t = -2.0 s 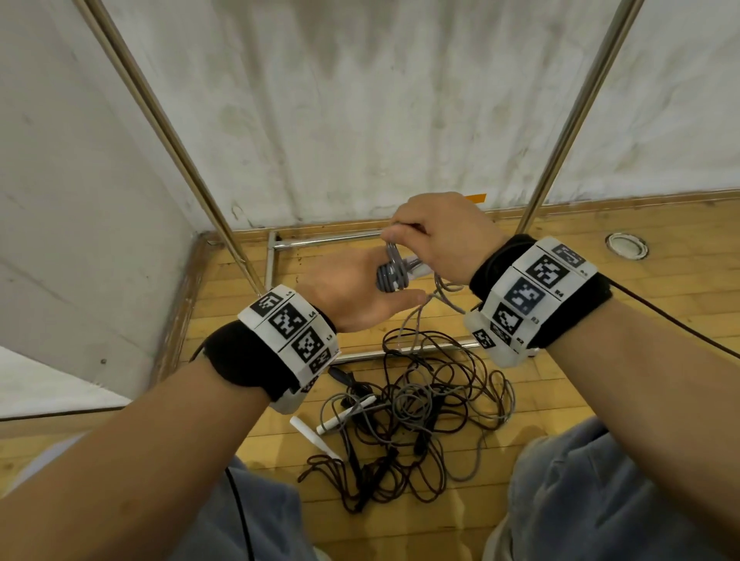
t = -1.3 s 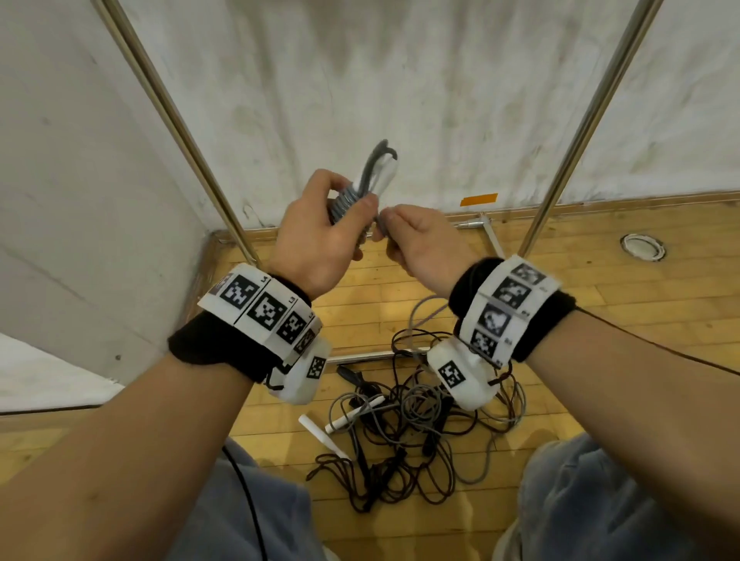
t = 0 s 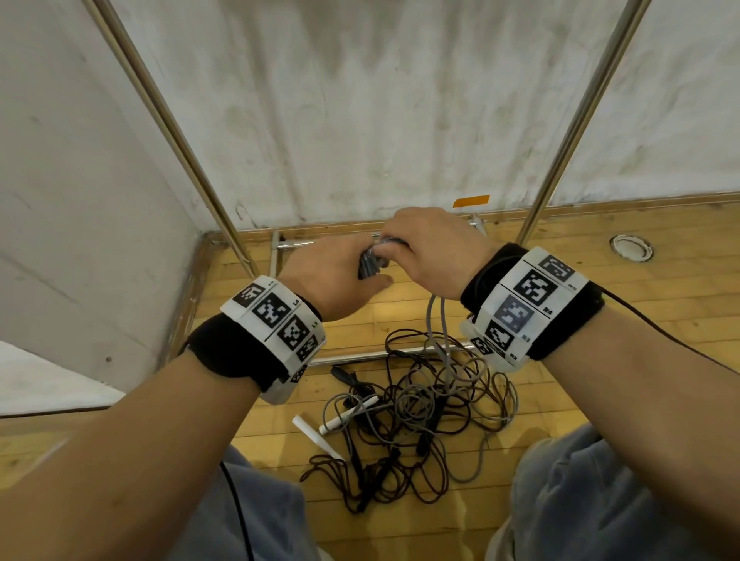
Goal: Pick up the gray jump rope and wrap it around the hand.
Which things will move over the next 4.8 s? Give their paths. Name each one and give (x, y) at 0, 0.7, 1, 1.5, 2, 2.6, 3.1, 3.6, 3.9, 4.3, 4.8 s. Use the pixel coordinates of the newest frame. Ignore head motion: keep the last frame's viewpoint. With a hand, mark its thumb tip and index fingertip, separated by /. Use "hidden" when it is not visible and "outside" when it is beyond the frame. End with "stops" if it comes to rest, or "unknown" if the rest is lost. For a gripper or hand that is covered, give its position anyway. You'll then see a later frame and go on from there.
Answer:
gray jump rope with white handles: (371, 260) (357, 216) (344, 219) (310, 220) (310, 201) (393, 265) (355, 217) (330, 229) (368, 261) (388, 262) (351, 212)
left hand: (392, 272)/(385, 254) (376, 213)/(366, 220) (358, 184)/(356, 201) (317, 189)/(317, 203) (329, 199)/(323, 193) (422, 272)/(394, 274) (376, 206)/(365, 216) (343, 230)/(322, 216) (380, 270)/(377, 255) (417, 265)/(390, 271) (376, 198)/(358, 227)
right hand: (373, 236)/(381, 247) (377, 220)/(374, 235) (365, 249)/(357, 258) (378, 260)/(394, 208) (378, 228)/(375, 248) (391, 218)/(393, 226) (371, 255)/(366, 267) (379, 251)/(394, 269) (379, 233)/(391, 253) (381, 211)/(391, 231) (370, 238)/(366, 244)

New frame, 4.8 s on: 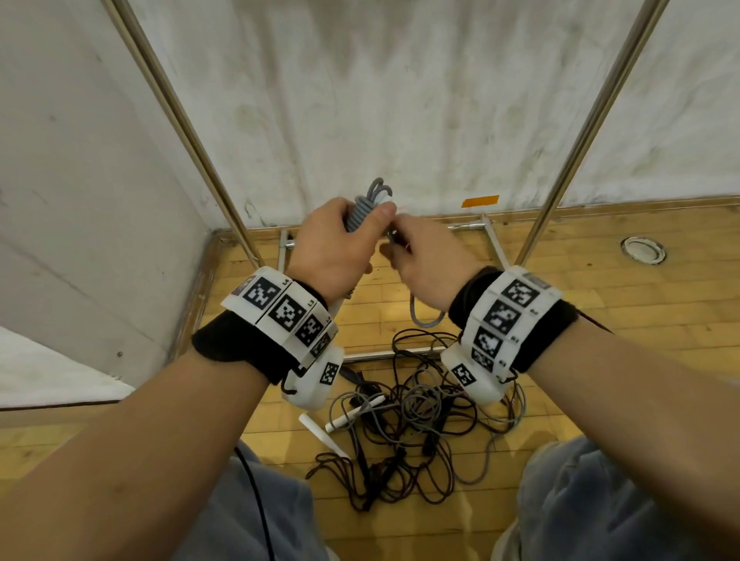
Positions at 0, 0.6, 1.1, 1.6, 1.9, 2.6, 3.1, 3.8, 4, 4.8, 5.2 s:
gray jump rope with white handles: (363, 212) (364, 225) (363, 246) (364, 236) (374, 242) (382, 246) (375, 227) (367, 227) (370, 227) (372, 242) (377, 231)
left hand: (389, 198)/(370, 227) (390, 217)/(361, 230) (392, 224)/(372, 213) (393, 218)/(373, 194) (395, 226)/(384, 198) (394, 237)/(398, 205) (409, 227)/(396, 206) (382, 202)/(372, 193) (388, 202)/(368, 193) (394, 220)/(398, 207) (396, 212)/(389, 195)
right hand: (381, 238)/(377, 244) (385, 239)/(394, 258) (396, 215)/(396, 240) (397, 212)/(386, 228) (402, 224)/(403, 247) (409, 211)/(405, 225) (396, 228)/(386, 226) (394, 216)/(391, 235) (398, 213)/(396, 240) (400, 210)/(398, 205) (410, 203)/(405, 198)

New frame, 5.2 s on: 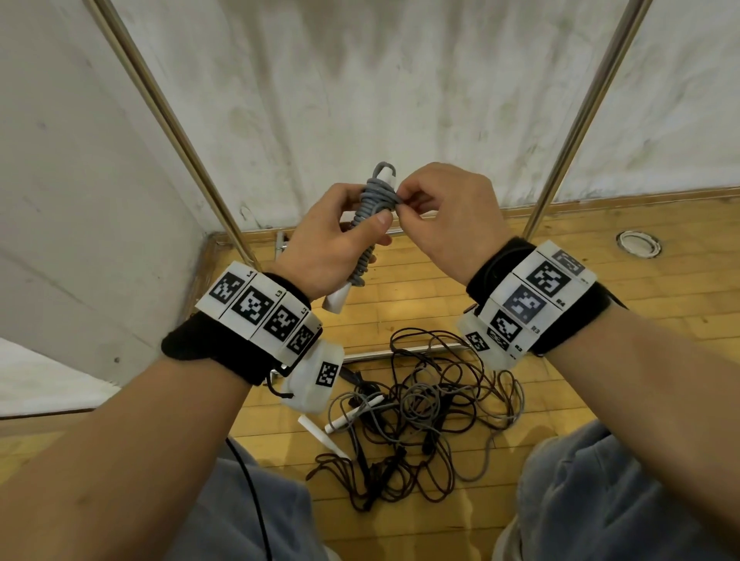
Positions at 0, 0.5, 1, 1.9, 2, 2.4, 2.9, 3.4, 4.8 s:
gray jump rope with white handles: (368, 231) (368, 232) (366, 227) (371, 239) (371, 239) (368, 238) (367, 212) (366, 214) (372, 177)
left hand: (386, 212)/(379, 195) (381, 205)/(377, 193) (384, 206)/(375, 184) (389, 212)/(390, 195) (385, 212)/(388, 195) (377, 216)/(383, 201) (373, 156)/(359, 134) (367, 165)/(390, 169) (376, 173)/(383, 148)
right hand: (400, 202)/(395, 198) (398, 204)/(397, 198) (393, 211)/(394, 205) (390, 223)/(399, 214) (390, 225)/(397, 216) (381, 227)/(392, 219) (393, 191)/(399, 189) (389, 194)/(392, 191) (382, 178)/(379, 189)

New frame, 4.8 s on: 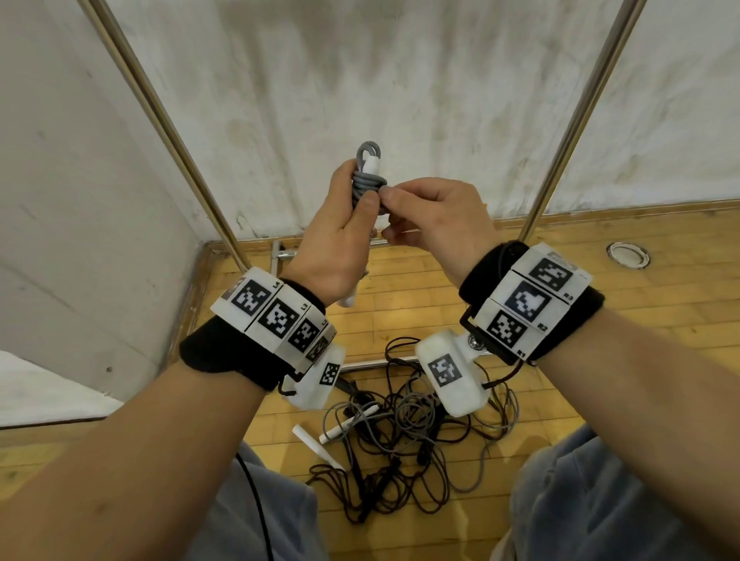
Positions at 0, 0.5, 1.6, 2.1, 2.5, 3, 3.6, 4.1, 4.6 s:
gray jump rope with white handles: (368, 191) (384, 196) (372, 224) (358, 226) (366, 205) (366, 99) outside outside outside
left hand: (372, 187)/(379, 163) (394, 184)/(393, 172) (400, 175)/(396, 202) (366, 144)/(361, 168) (385, 131)/(373, 147) outside unknown
right hand: (378, 191)/(375, 203) (411, 185)/(399, 198) (414, 161)/(403, 185) (407, 144)/(395, 167) (403, 107)/(386, 135) outside unknown

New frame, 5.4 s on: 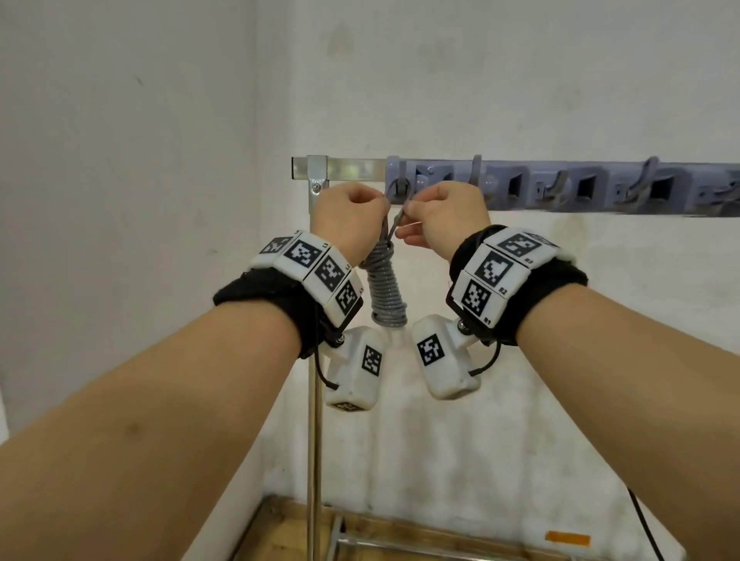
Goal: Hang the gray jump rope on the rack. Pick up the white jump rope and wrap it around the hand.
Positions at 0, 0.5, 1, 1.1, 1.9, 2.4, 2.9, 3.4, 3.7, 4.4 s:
gray jump rope with white handles: (383, 278) (403, 308) hidden hidden hidden hidden hidden hidden hidden hidden
left hand: (382, 199)/(390, 197) (453, 468)/(455, 459) outside outside outside outside outside outside outside outside
right hand: (409, 205)/(407, 203) (487, 458)/(486, 469) outside outside outside outside outside outside outside outside

